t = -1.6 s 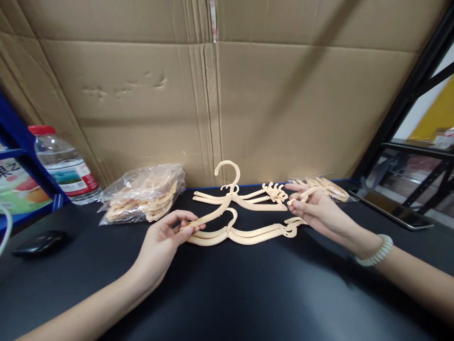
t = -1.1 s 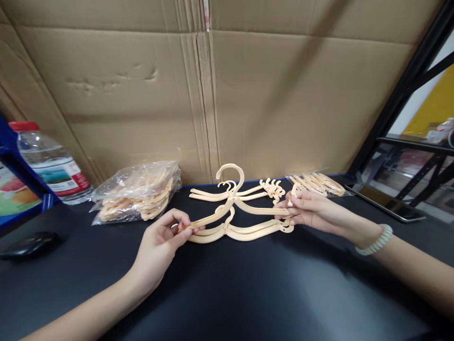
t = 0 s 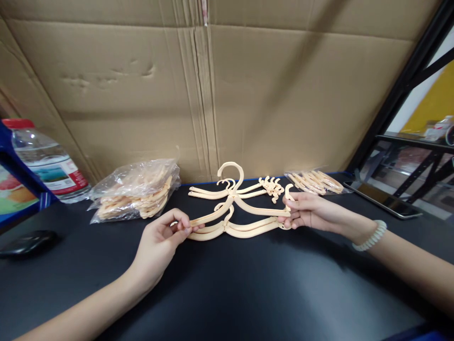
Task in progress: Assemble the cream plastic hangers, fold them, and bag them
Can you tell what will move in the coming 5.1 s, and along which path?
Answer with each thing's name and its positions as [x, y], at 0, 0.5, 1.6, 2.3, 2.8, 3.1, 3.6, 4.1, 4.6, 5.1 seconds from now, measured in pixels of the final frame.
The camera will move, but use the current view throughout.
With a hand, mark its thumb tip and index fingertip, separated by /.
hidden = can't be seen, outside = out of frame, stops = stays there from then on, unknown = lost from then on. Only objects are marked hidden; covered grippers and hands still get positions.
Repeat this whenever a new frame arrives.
cream plastic hanger: [232, 195] [231, 195] [233, 197] [233, 197] [228, 194] [223, 196] [214, 197] [223, 208] [232, 235] [231, 229]
left hand: [198, 227]/[187, 230] [198, 228]/[187, 231] [193, 231]/[187, 235] [192, 232]/[190, 235] [201, 227]/[198, 220] [190, 223]/[197, 218] [186, 225]/[190, 222] [186, 232]/[190, 233] [192, 248]/[194, 252] [194, 240]/[197, 239]
right hand: [285, 203]/[290, 208] [286, 200]/[285, 202] [283, 203]/[289, 209] [278, 205]/[287, 210] [280, 201]/[283, 206] [288, 196]/[286, 190] [290, 206]/[289, 200] [296, 225]/[292, 222] [299, 228]/[302, 235] [294, 218]/[298, 223]

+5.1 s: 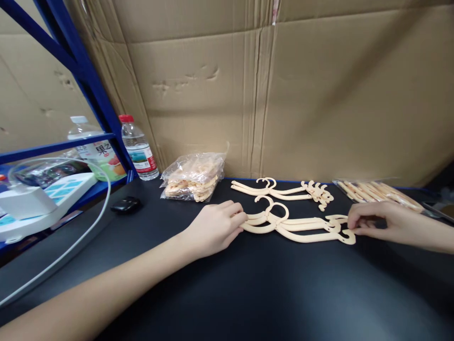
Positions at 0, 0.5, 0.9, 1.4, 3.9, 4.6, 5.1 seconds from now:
left hand: [242, 226]/[243, 226] [246, 229]/[246, 228] [237, 233]/[237, 236] [241, 230]/[239, 230] unknown
right hand: [349, 229]/[353, 235] [348, 212]/[349, 216] [343, 241]/[346, 241] [343, 217]/[345, 222] [343, 212]/[345, 218] [342, 203]/[336, 201] [326, 190]/[312, 190]

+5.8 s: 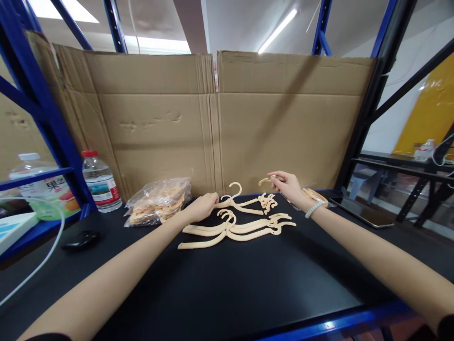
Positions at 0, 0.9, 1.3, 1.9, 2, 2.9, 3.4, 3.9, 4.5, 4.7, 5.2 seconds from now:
cream plastic hanger: [231, 202] [225, 216] [226, 217] [228, 219] [228, 220] [229, 220] [227, 211] [219, 204] [231, 239] stops
left hand: [220, 205]/[219, 203] [209, 227]/[213, 222] [210, 226]/[213, 223] [210, 227]/[214, 225] [210, 227]/[214, 225] [210, 228]/[215, 226] [210, 228]/[215, 224] [209, 220]/[211, 217] [204, 253]/[211, 255] [202, 250]/[206, 254] [199, 246]/[204, 246]
right hand: [270, 178]/[266, 177] [271, 209]/[273, 209] [268, 213]/[268, 214] [267, 216]/[270, 221] [267, 216]/[270, 221] [266, 212]/[271, 217] [266, 211]/[272, 216] [278, 202]/[276, 202] [285, 229]/[288, 230] [282, 228]/[287, 232] [278, 232]/[286, 235]

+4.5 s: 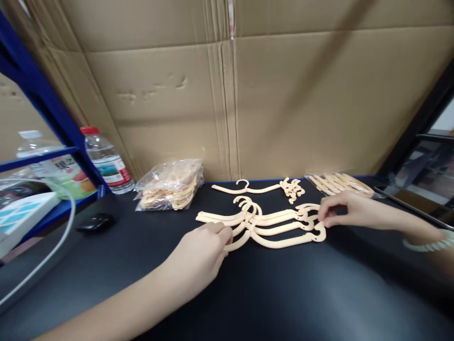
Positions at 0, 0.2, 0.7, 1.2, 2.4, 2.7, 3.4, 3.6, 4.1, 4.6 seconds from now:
cream plastic hanger: [245, 190] [245, 190] [245, 190] [245, 190] [245, 190] [245, 190] [246, 187] [246, 180] [253, 196] [245, 194]
left hand: [219, 247]/[227, 250] [216, 243]/[222, 248] [214, 238]/[218, 238] [214, 237]/[223, 232] [230, 231]/[234, 211] [226, 206]/[230, 196] [234, 189]/[232, 185] [232, 183]/[230, 182] [234, 216]/[231, 213] [233, 216]/[236, 208]
right hand: [320, 224]/[322, 225] [315, 222]/[319, 227] [310, 226]/[317, 230] [307, 221]/[311, 220] [293, 250]/[277, 210] [302, 192]/[293, 190] [288, 180]/[284, 183] [293, 169]/[289, 171] [318, 179]/[308, 177] [307, 197]/[308, 187]

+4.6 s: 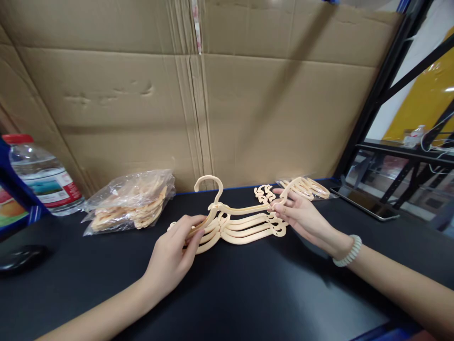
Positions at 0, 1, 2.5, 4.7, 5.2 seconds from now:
cream plastic hanger: [216, 207] [222, 219] [222, 228] [225, 223] [225, 223]
left hand: [203, 232]/[207, 222] [200, 235]/[208, 230] [193, 251]/[190, 258] [217, 271]/[227, 268] [217, 270]/[227, 268]
right hand: [274, 205]/[275, 195] [272, 212]/[276, 215] [289, 231]/[286, 228] unknown

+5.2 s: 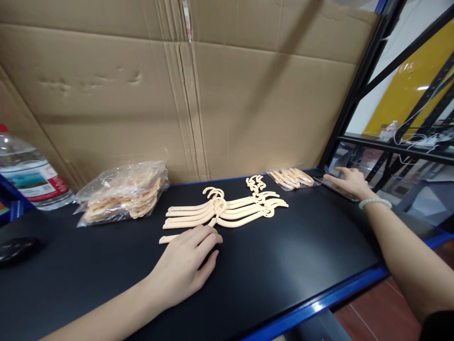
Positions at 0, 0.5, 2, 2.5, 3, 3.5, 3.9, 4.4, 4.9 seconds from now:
cream plastic hanger: [216, 220] [216, 220] [216, 220] [216, 220] [220, 217] [223, 215] [233, 209] [246, 200] [248, 205]
small cream hanger extension arm: hidden hidden [251, 182] [245, 166] [185, 226] [178, 217] [165, 219] stops
left hand: [213, 249]/[222, 246] [212, 241]/[220, 225] [205, 229]/[216, 216] [222, 278]/[240, 261] [209, 228]/[212, 224] [200, 221]/[199, 232] [195, 221]/[190, 225] [190, 228]/[187, 235] [187, 228]/[185, 231]
right hand: [324, 176]/[331, 173] [251, 208]/[245, 196] [247, 180]/[248, 179] [240, 166]/[239, 169] [209, 225]/[210, 221] [231, 221]/[234, 218] [239, 211]/[244, 210] [246, 202]/[247, 208] [248, 207]/[245, 208]

